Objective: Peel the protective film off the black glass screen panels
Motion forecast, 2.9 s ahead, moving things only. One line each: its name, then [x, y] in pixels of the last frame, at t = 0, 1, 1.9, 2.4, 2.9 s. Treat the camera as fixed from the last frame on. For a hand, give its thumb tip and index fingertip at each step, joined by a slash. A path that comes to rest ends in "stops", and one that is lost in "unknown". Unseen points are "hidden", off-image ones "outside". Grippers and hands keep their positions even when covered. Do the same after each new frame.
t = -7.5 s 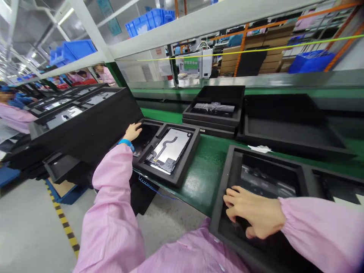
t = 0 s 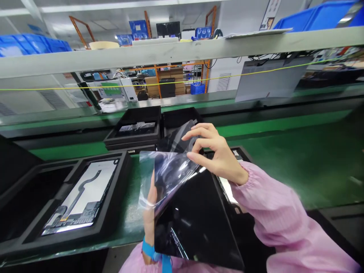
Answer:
black glass screen panel: [191, 212] [194, 208] [207, 179] [212, 182] [229, 177]
clear protective film: [169, 168] [180, 159] [177, 150] [183, 148] [190, 140]
right hand: [188, 155]/[197, 161] [196, 147]/[201, 155] [209, 129]/[215, 137] [216, 128]/[222, 136] [219, 122]/[225, 129]

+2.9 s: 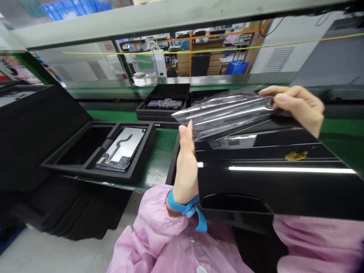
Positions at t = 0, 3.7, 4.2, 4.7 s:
black glass screen panel: [267, 163] hidden [82, 146] [83, 141]
clear protective film: [227, 115] hidden [81, 144] [82, 139]

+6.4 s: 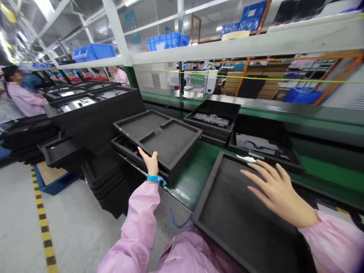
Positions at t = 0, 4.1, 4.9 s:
left hand: [154, 147]/[139, 143] outside outside/[353, 244]

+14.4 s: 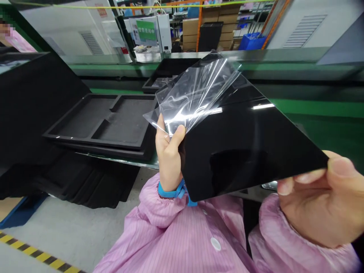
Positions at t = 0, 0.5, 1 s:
black glass screen panel with silver back: [239, 136] [228, 133] [211, 147]
clear protective film: [192, 95] [183, 91] [184, 100]
left hand: [186, 122]/[177, 102] [177, 124]/[157, 101] [170, 131]/[166, 114]

